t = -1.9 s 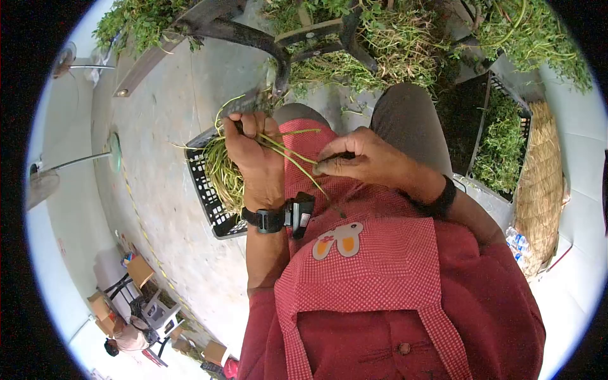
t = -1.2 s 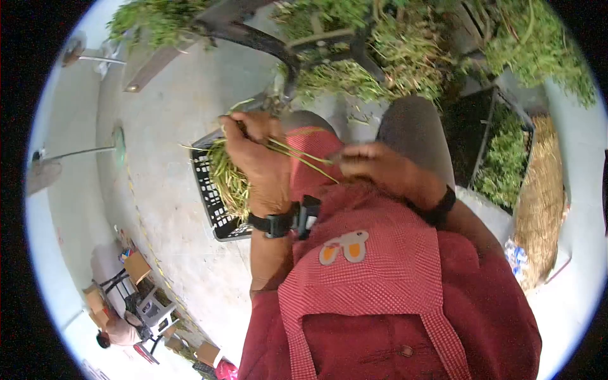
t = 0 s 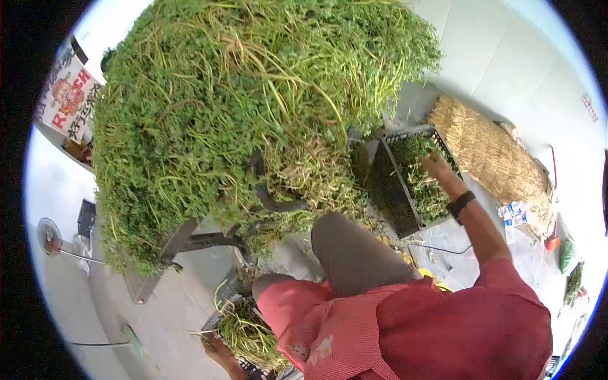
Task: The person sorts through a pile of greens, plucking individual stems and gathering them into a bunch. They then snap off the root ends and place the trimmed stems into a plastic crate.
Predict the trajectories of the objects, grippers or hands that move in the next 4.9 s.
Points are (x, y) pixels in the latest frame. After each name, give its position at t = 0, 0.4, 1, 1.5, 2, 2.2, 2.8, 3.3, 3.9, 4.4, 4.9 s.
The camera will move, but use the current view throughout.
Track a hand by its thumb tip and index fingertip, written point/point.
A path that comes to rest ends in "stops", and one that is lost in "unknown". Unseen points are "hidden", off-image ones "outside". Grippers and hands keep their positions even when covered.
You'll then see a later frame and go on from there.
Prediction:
branching green plant stems: hidden hidden hidden hidden hidden hidden (312, 83) (314, 94) (309, 83) (298, 107) (298, 138)
leafy plant with tan stem cluster: (234, 53) (234, 53) (234, 53) (231, 48) (219, 62) (230, 55) stops
left hand: (208, 334)/(211, 334) (246, 323)/(242, 320) (283, 309)/(273, 308) (283, 305)/(271, 307) (284, 306)/(272, 308) (283, 305)/(270, 307) (283, 305)/(271, 309) (284, 306)/(271, 308) (280, 304)/(271, 309) (282, 244)/(276, 236) (309, 189)/(308, 177)
right hand: (420, 157)/(428, 151) (391, 111)/(389, 114) (271, 43)/(270, 38) (245, 48)/(253, 49) (229, 84)/(230, 72) (236, 73)/(240, 69) (327, 99)/(334, 94) (326, 121)/(324, 133) (318, 92)/(323, 85) (296, 136)/(299, 150) (315, 132)/(313, 131)

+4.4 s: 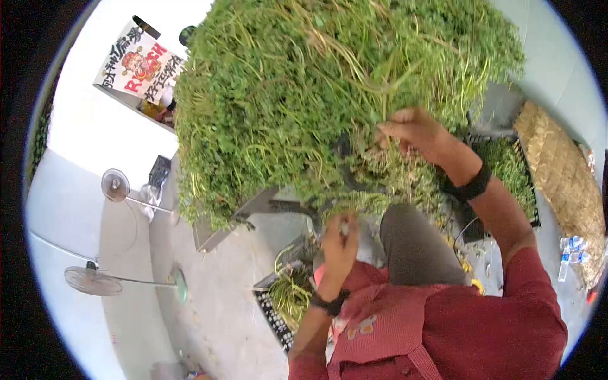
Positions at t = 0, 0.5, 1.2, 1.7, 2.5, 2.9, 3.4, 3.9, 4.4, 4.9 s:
branching green plant stems: (385, 100) (384, 127) (375, 194) (314, 278) (343, 287) (352, 287) (346, 282) (361, 282) (336, 292) (351, 278)
left hand: (354, 223)/(350, 215) (388, 178)/(389, 165) (339, 295)/(345, 288) (314, 311)/(320, 298) (345, 307)/(352, 292) (349, 297)/(360, 286) (349, 289)/(354, 284) (329, 282)/(335, 272) (341, 278)/(344, 272) (341, 275)/(354, 273)
right hand: (381, 126)/(383, 140) (399, 125)/(398, 123) (396, 58)/(395, 67) (411, 103)/(407, 94) (361, 274)/(351, 259) (357, 287)/(347, 272) (353, 285)/(356, 272) (343, 262)/(340, 259) (339, 309)/(336, 299) (350, 259)/(343, 256)

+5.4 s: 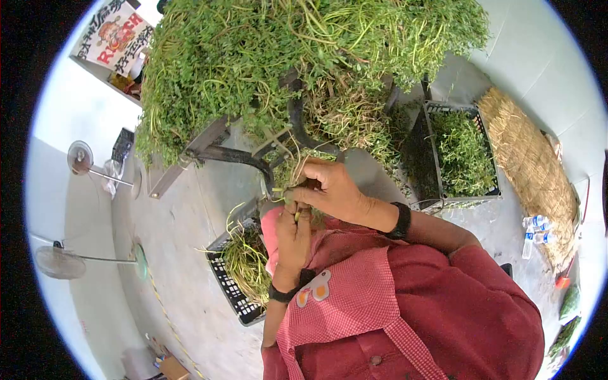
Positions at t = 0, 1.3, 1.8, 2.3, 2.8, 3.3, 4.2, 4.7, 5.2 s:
branching green plant stems: (293, 199) (266, 213) (274, 219) (266, 220) (264, 231) (276, 224) (262, 229) (264, 224) (263, 221)
left hand: (304, 208)/(306, 198) (229, 196)/(245, 200) (237, 196)/(255, 203) (229, 199)/(245, 211) (217, 204)/(232, 216) (230, 197)/(243, 207) (201, 212)/(218, 227) (212, 201)/(228, 208) (210, 210)/(224, 227)
right hand: (293, 196)/(301, 185) (286, 215)/(289, 208) (291, 187)/(296, 195) (286, 215)/(289, 211) (305, 188)/(302, 171) (282, 226)/(292, 215) (313, 164)/(315, 161) (283, 237)/(292, 229) (310, 178)/(312, 192)

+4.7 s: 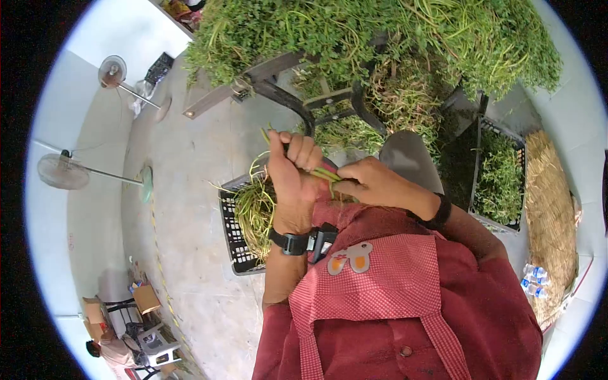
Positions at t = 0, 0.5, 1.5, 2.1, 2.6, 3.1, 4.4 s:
branching green plant stems: (319, 173) (316, 170) (322, 170) (325, 176) (321, 174) (320, 175) (347, 194)
left hand: (268, 130)/(286, 143) (258, 141)/(270, 163) (266, 146)/(277, 165) (268, 145)/(285, 162) (263, 146)/(277, 169) (255, 148)/(272, 172) (293, 140)/(305, 172)
right hand: (335, 193)/(343, 188) (389, 140)/(383, 156) (360, 175)/(355, 157) (357, 178)/(360, 183) (374, 166)/(368, 169) (362, 208)/(361, 211) (354, 186)/(351, 187)

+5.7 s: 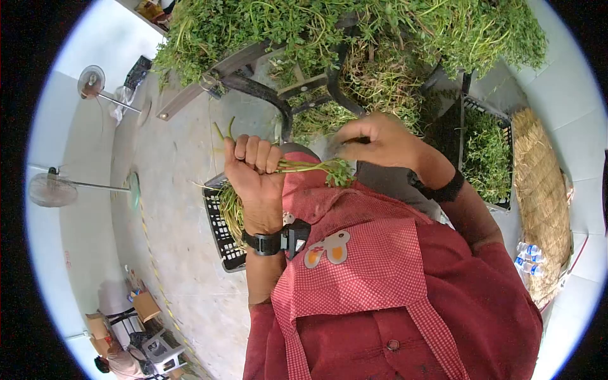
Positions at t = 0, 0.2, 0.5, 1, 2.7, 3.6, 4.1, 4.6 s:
branching green plant stems: (290, 166) (290, 166) (294, 170) (311, 167) (275, 166) (288, 167) stops
left hand: (227, 135)/(239, 161) (228, 135)/(241, 160) (232, 137)/(245, 160) (238, 143)/(264, 167) (207, 145)/(217, 171) (219, 145)/(231, 170) (211, 143)/(228, 172) (226, 143)/(235, 169)
right hand: (339, 159)/(332, 145) (333, 186)/(330, 161) (331, 177)/(334, 166) (337, 170)/(344, 166) (343, 149)/(336, 146) (341, 171)/(339, 174) (388, 122)/(388, 131) (336, 169)/(333, 175)

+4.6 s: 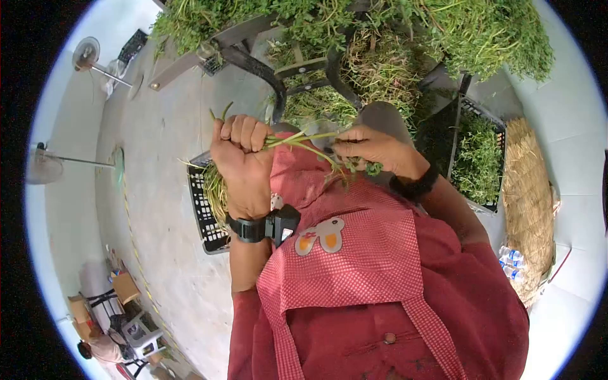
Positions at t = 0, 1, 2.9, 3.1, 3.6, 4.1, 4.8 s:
branching green plant stems: (283, 142) (295, 148) (243, 156) (193, 156) hidden hidden hidden
left hand: (220, 113)/(227, 141) (230, 108)/(237, 139) (204, 128)/(214, 137) (179, 136)/(205, 139) (210, 168)/(199, 158) (306, 169)/(303, 166) (305, 170)/(301, 166)
right hand: (334, 151)/(329, 157) (328, 152)/(326, 156) (387, 130)/(394, 115) (378, 137)/(386, 115) (379, 139)/(388, 117) (449, 2)/(449, 6) outside

